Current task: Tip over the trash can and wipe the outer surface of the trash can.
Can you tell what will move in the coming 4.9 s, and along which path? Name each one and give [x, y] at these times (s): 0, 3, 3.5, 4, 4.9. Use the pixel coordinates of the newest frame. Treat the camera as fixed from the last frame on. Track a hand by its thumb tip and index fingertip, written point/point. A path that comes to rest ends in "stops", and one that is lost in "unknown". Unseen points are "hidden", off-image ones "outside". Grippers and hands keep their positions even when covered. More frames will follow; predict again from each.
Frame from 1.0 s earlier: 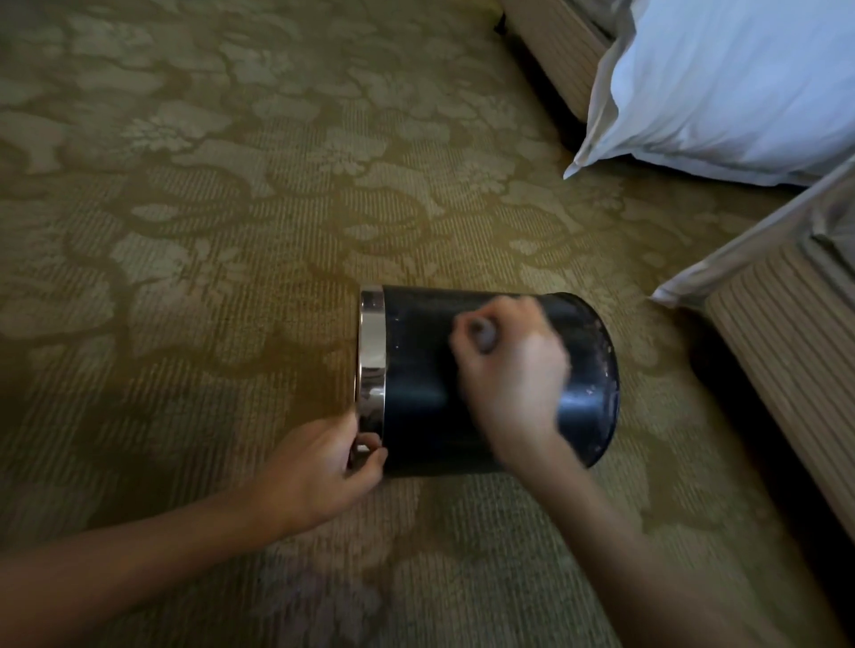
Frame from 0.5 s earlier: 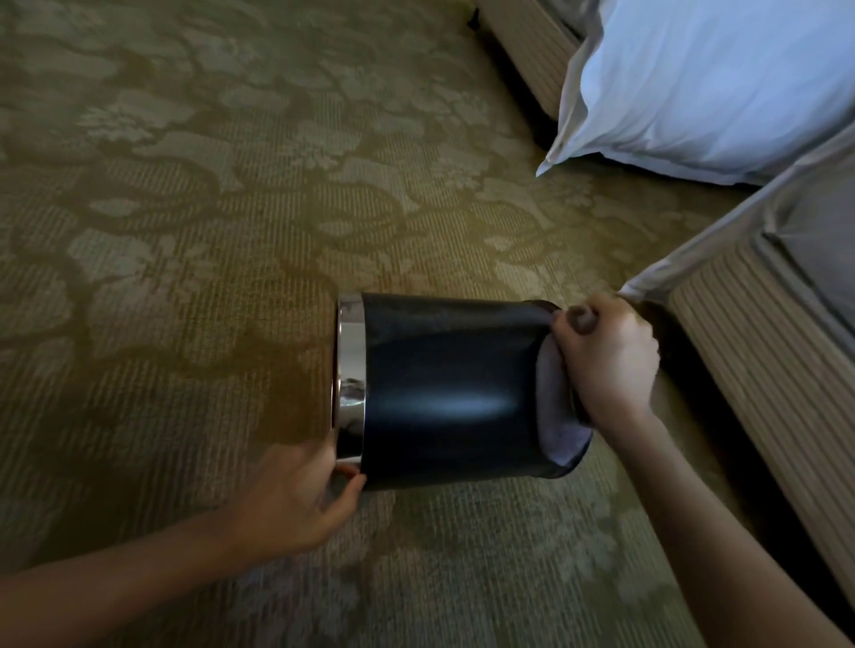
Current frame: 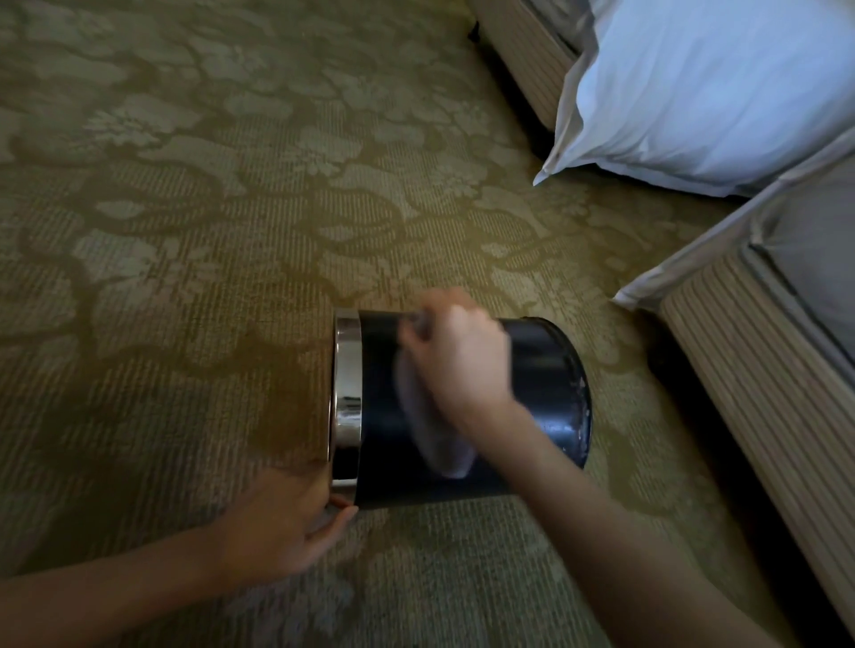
black trash can with chrome rim: [461, 406] hidden hidden [464, 425] [455, 367]
grey-purple cleaning cloth: [430, 408] [535, 432] [400, 505] [568, 385] [548, 330]
right hand: [433, 322]/[445, 327] [504, 362]/[520, 365] [365, 419]/[374, 411] [551, 312]/[566, 321] [539, 275]/[555, 289]

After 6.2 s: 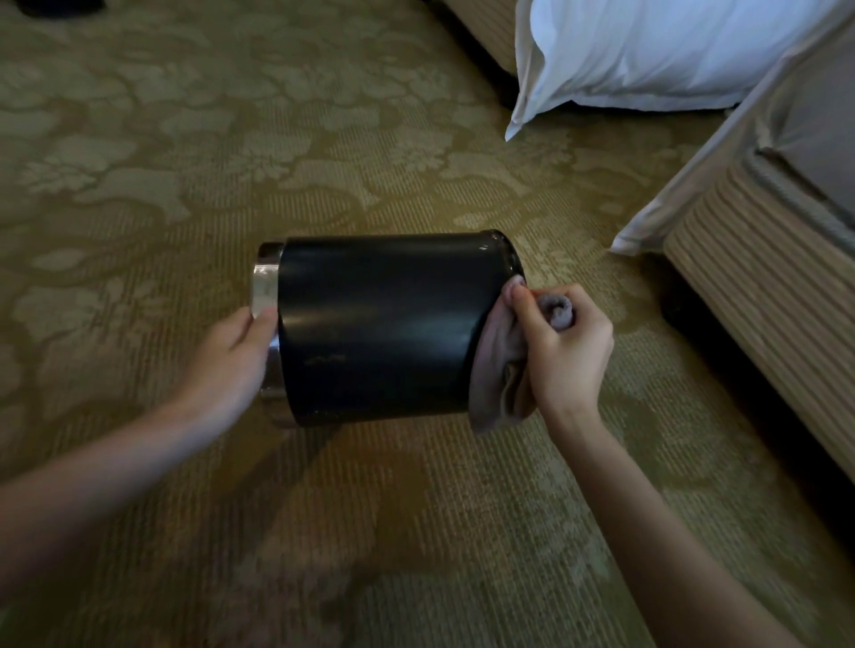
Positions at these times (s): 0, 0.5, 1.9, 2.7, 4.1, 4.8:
black trash can with chrome rim: [387, 329] [391, 389] [383, 320] [370, 391] [366, 334] [357, 333]
grey-purple cleaning cloth: [505, 361] [512, 355] [493, 391] [502, 375] [482, 312] [484, 358]
left hand: [274, 303]/[298, 328] [271, 290]/[285, 330] [265, 226]/[264, 250] [357, 305]/[325, 268] [391, 242]/[361, 242] [244, 300]/[267, 321]
right hand: [519, 282]/[526, 312] [497, 268]/[521, 288] [507, 354]/[510, 354] [489, 278]/[517, 306] [474, 225]/[495, 255] [497, 272]/[507, 310]

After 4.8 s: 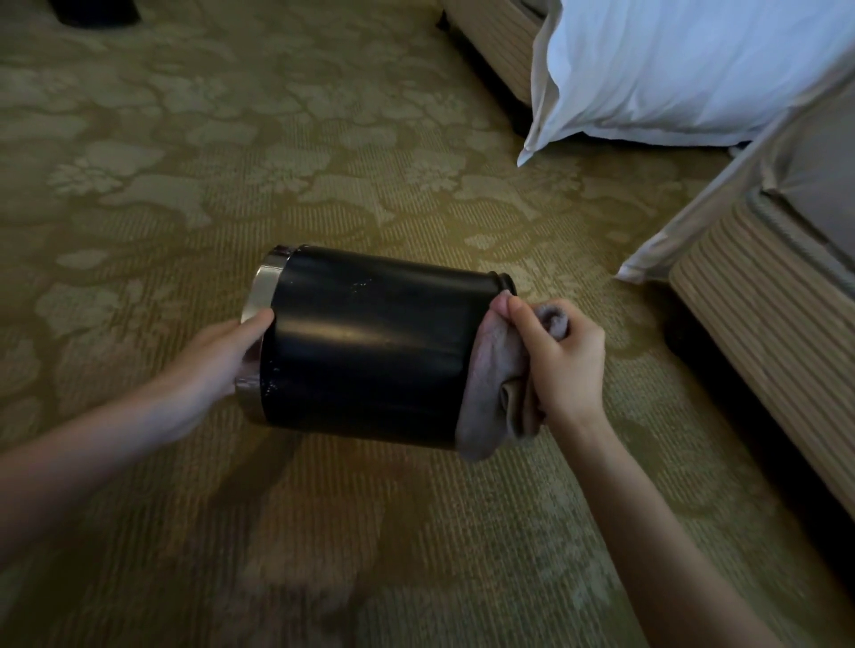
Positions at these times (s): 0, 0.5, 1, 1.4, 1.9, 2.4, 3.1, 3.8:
black trash can with chrome rim: [375, 346] [373, 413] [371, 379] [374, 373] [372, 370] [371, 367] [375, 405] [372, 361]
grey-purple cleaning cloth: [498, 377] [519, 389] [501, 382] [491, 443] [500, 351] [487, 434] [503, 371] [486, 467]
left hand: [271, 309]/[290, 330] [275, 323]/[287, 354] [320, 280]/[312, 299] [322, 272]/[319, 295] [321, 268]/[317, 289] [312, 245]/[319, 282] [273, 316]/[288, 336] [305, 260]/[302, 286]
right hand: [515, 295]/[522, 331] [509, 300]/[524, 327] [507, 305]/[522, 334] [511, 405]/[514, 408] [488, 271]/[505, 291] [508, 382]/[512, 396] [486, 285]/[512, 305] [497, 445]/[505, 451]

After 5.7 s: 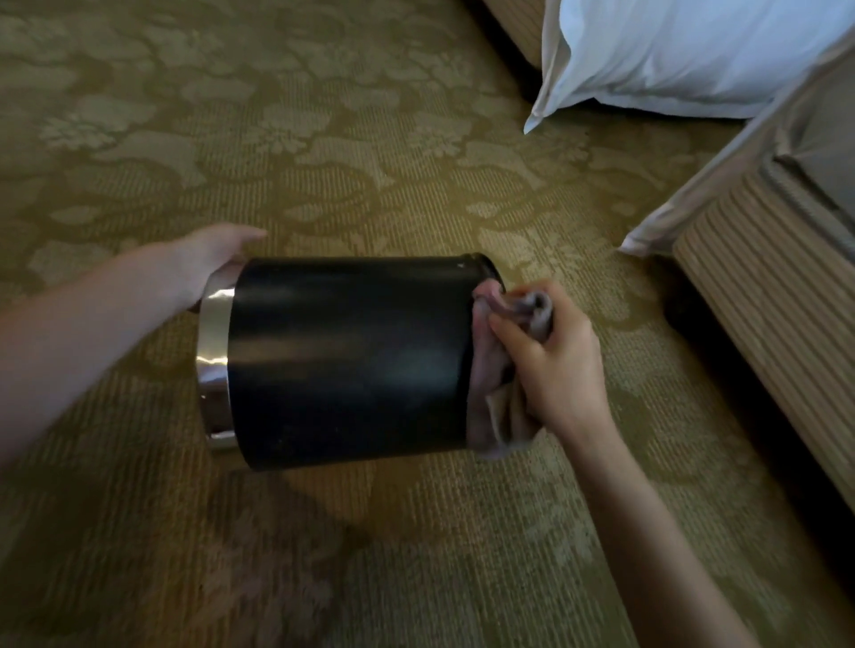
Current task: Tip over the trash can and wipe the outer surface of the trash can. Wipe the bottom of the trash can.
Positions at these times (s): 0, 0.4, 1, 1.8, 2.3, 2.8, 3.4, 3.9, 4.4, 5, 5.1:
black trash can with chrome rim: [354, 361] [358, 311] [359, 300] [357, 302] [351, 330] [360, 370] [407, 353] [384, 361] [360, 368] [327, 387] [332, 386]
grey-purple cleaning cloth: [498, 371] [475, 271] [475, 459] [465, 389] [482, 351] [495, 432] [541, 373] [353, 475] outside [482, 423] [489, 431]
left hand: [274, 228]/[279, 245] [261, 248]/[265, 250] [262, 215]/[263, 229] [267, 214]/[269, 229] [246, 284]/[264, 299] [263, 459]/[234, 412] [358, 472]/[352, 457] unknown
right hand: [494, 308]/[504, 308] [464, 205]/[471, 209] [481, 435]/[482, 426] [477, 370]/[493, 361] [491, 303]/[504, 303] [500, 376]/[512, 369] [495, 265]/[525, 250] [178, 468]/[182, 450] [134, 621]/[154, 598] [426, 405]/[442, 395] [443, 408]/[450, 390]

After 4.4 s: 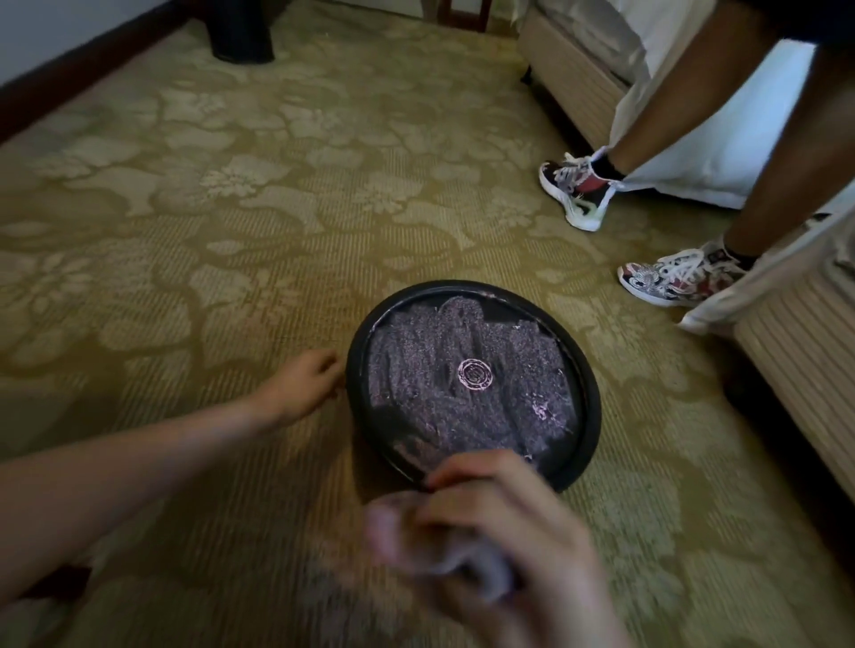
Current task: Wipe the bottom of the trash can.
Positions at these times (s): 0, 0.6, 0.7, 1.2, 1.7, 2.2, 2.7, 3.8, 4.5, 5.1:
grey-purple cleaning cloth: [434, 545] [608, 443] [615, 450] [595, 440] [566, 364] [538, 324] [578, 477] [557, 394] [556, 360] [502, 309]
left hand: [356, 358]/[354, 374] [391, 288]/[387, 309] [391, 289]/[388, 309] [384, 287]/[412, 293] [386, 287]/[410, 293] [386, 286]/[412, 292] [389, 287]/[411, 296] stops
right hand: [417, 520]/[420, 512] [566, 424]/[571, 421] [581, 427]/[581, 416] [561, 413]/[584, 427] [543, 358]/[563, 371] [534, 313]/[544, 319] [529, 413]/[557, 417] [523, 351]/[544, 359] [535, 328]/[549, 337] [502, 297]/[508, 299]

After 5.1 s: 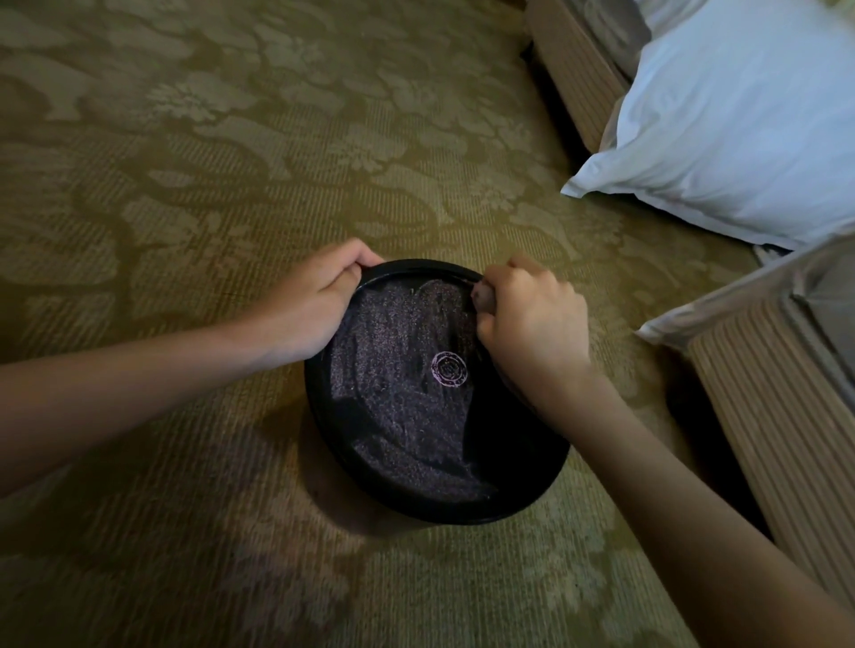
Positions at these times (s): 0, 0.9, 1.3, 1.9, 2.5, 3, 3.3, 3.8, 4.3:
grey-purple cleaning cloth: [484, 301] [534, 353] [510, 345] [516, 334] [513, 397] [531, 472] [492, 384] [508, 443] [510, 466]
right hand: [486, 287]/[491, 291] [505, 317]/[496, 305] [474, 309]/[480, 309] [480, 304]/[471, 303] [468, 350]/[478, 351] [480, 430]/[486, 427] [446, 327]/[454, 332] [457, 386]/[460, 385] [480, 449]/[483, 443]

